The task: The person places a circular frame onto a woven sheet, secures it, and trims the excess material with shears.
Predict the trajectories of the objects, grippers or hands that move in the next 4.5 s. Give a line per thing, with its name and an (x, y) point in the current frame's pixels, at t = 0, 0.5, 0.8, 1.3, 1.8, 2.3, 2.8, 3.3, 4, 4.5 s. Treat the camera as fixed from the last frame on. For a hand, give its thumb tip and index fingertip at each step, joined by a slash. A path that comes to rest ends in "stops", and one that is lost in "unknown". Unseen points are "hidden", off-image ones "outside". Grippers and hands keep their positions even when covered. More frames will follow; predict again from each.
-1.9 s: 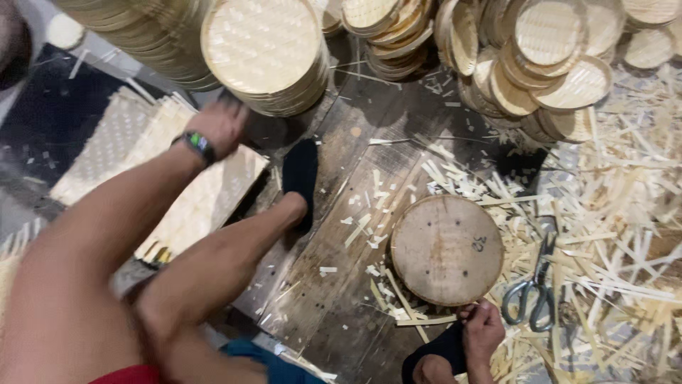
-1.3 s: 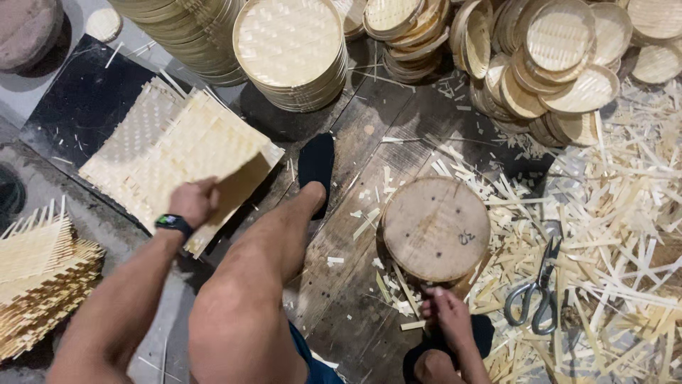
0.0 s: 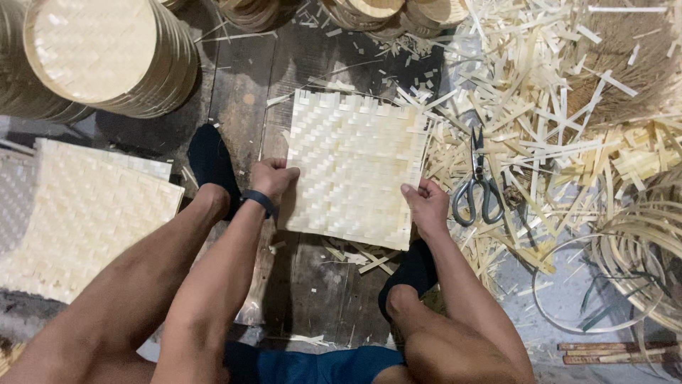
square woven bamboo sheet: (354, 171) (356, 169) (366, 164) stops
thin bamboo hoop: (593, 284) (593, 284) (593, 284) (611, 297) (537, 201) (452, 168) (446, 200) (449, 204) (436, 136) (412, 168)
left hand: (298, 169)/(287, 161) (297, 172)/(285, 164) (318, 174)/(306, 143) (352, 169)/(345, 148) (409, 152)/(430, 158) (350, 133)/(371, 150) (386, 158)/(387, 185) (372, 146)/(380, 178) (424, 226)/(401, 230) (326, 114)/(337, 132)
right hand: (404, 188)/(407, 182) (408, 188)/(413, 182) (505, 232)/(518, 232) (561, 293)/(563, 289) (601, 257)/(563, 239) (571, 177)/(530, 205) (455, 176)/(510, 145) (492, 123)/(508, 164) (592, 119)/(534, 121) (531, 145)/(494, 151)

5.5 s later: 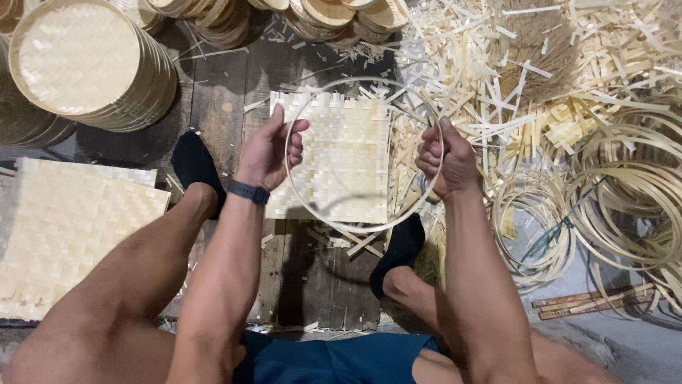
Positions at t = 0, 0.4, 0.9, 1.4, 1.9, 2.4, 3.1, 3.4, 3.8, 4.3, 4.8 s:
thin bamboo hoop: (364, 154) (377, 129) (382, 113) (357, 102) (352, 139) (348, 185) (349, 166) (350, 170) (347, 182) (349, 158) (356, 170)
left hand: (278, 111)/(302, 129) (283, 124)/(294, 147) (285, 133)/(294, 163) (264, 133)/(280, 167) (270, 115)/(281, 134) (302, 129)/(298, 150) (277, 120)/(287, 135) (280, 123)/(283, 142) (298, 115)/(301, 132) (275, 108)/(296, 132) (283, 133)/(288, 149)
right hand: (448, 116)/(430, 137) (470, 108)/(454, 132) (453, 136)/(441, 147) (413, 151)/(406, 163) (442, 120)/(410, 130) (381, 127)/(396, 150) (425, 119)/(411, 145) (424, 122)/(415, 146) (413, 128)/(396, 154) (432, 117)/(420, 146) (425, 115)/(430, 143)

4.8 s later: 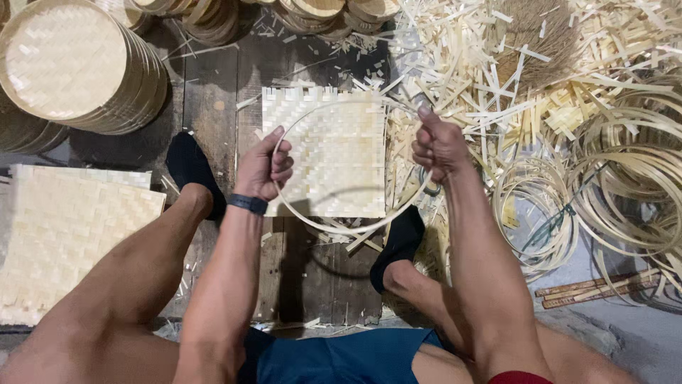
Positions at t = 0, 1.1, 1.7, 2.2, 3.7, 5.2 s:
thin bamboo hoop: (354, 164) (324, 154) (324, 155) (324, 155) (333, 158) (324, 167)
left hand: (278, 129)/(284, 145) (271, 153)/(266, 143) (272, 155)/(266, 146) (270, 157)/(266, 150) (317, 105)/(317, 104) (302, 107)/(301, 116)
right hand: (423, 106)/(428, 134) (374, 154)/(376, 149) (373, 155)/(377, 150) (375, 156)/(378, 156) (299, 211)/(299, 176) (356, 120)/(356, 134)

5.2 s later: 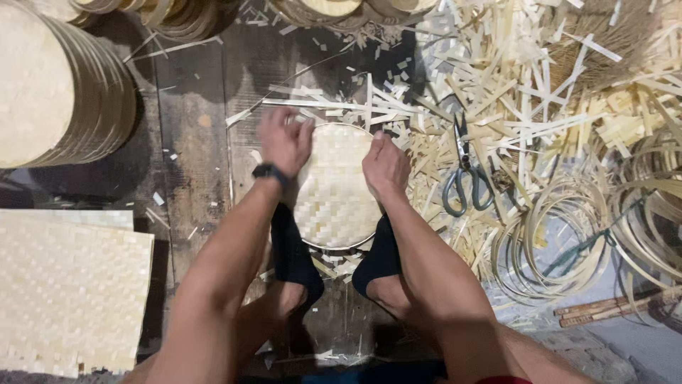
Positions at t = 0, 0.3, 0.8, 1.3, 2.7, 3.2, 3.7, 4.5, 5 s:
square woven bamboo sheet: (337, 183) (330, 183) (337, 189) (328, 177) (358, 188) (350, 187) (343, 196) (354, 198) (355, 202)
thin bamboo hoop: (337, 186) (334, 183) (336, 194) (328, 177) (352, 189) (346, 188) (338, 190) (351, 195) (352, 199)
large metal shears: (466, 169) (466, 169) (466, 169) (466, 169) (466, 169) (457, 191) (456, 204) (425, 180) (423, 173)
left hand: (310, 119)/(308, 125) (292, 123)/(288, 137) (285, 130)/(279, 141) (234, 193)/(228, 190) (385, 162)/(332, 152) (385, 184)/(308, 147) (371, 214)/(339, 143) (381, 224)/(354, 155) (368, 181)/(363, 159)
right hand: (378, 133)/(376, 145) (341, 181)/(357, 156) (309, 241)/(316, 208) (476, 210)/(482, 202) (456, 200)/(485, 186) (448, 210)/(446, 205) (436, 216)/(442, 224) (426, 192)/(446, 178) (425, 184)/(439, 171)

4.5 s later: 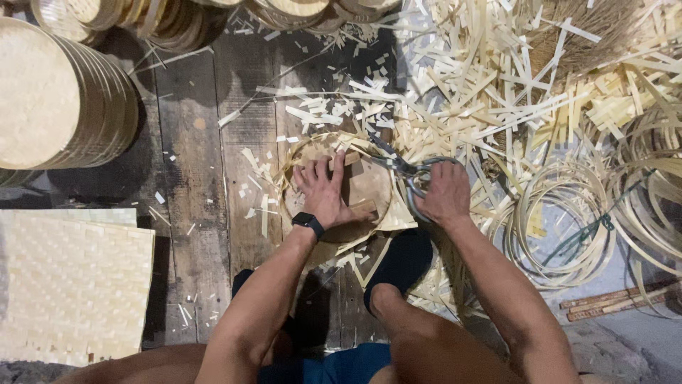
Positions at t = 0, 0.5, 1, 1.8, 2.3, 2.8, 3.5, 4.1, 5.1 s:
large metal shears: (407, 171) (405, 165) (395, 162) (405, 170) (402, 168) (391, 163) (410, 171) (406, 165) (394, 163)
left hand: (369, 216)/(338, 151) (354, 175)/(349, 155) (361, 182)/(359, 167) (375, 193)/(331, 164) (374, 213)/(348, 166) (366, 212)/(360, 170) (361, 218)/(370, 188) (367, 227)/(369, 211) (372, 181)/(319, 165)
right hand: (414, 184)/(433, 170) (413, 177)/(425, 164) (411, 172)/(423, 161) (415, 186)/(432, 174) (408, 180)/(422, 165) (404, 178)/(413, 168) (423, 179)/(435, 177) (417, 169)/(430, 165) (404, 176)/(416, 168)

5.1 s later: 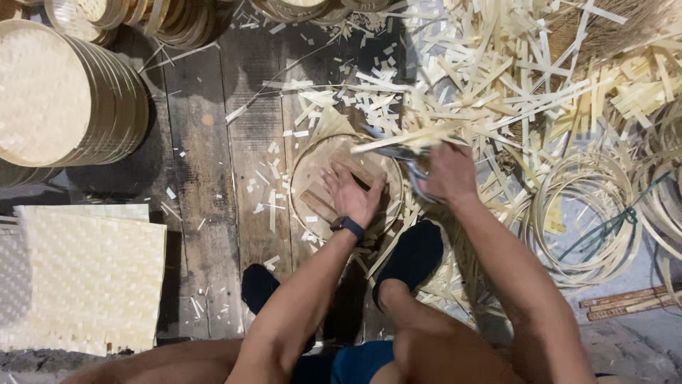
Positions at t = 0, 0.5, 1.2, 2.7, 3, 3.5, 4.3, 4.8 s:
thin bamboo hoop: (346, 190) (349, 191) (346, 193) (346, 197) (345, 198) (345, 197) (357, 201) (351, 204)
round wooden mold with two handles: (346, 190) (349, 191) (346, 193) (346, 197) (345, 198) (345, 197) (357, 202) (351, 204)
large metal shears: (406, 157) (403, 157) (412, 163) (415, 165) (409, 164) (508, 113) (473, 146) (473, 146)
left hand: (383, 176)/(329, 161) (388, 195)/(343, 158) (372, 224)/(363, 169) (352, 237)/(376, 216) (350, 233)/(378, 218) (365, 227)/(375, 206) (370, 148)/(362, 144) (302, 163)/(295, 170)
right hand: (417, 170)/(429, 162) (418, 166)/(433, 156) (431, 169)/(436, 160) (433, 173)/(442, 168) (421, 168)/(433, 157) (478, 133)/(502, 131) (407, 195)/(409, 196) (399, 209)/(408, 207)

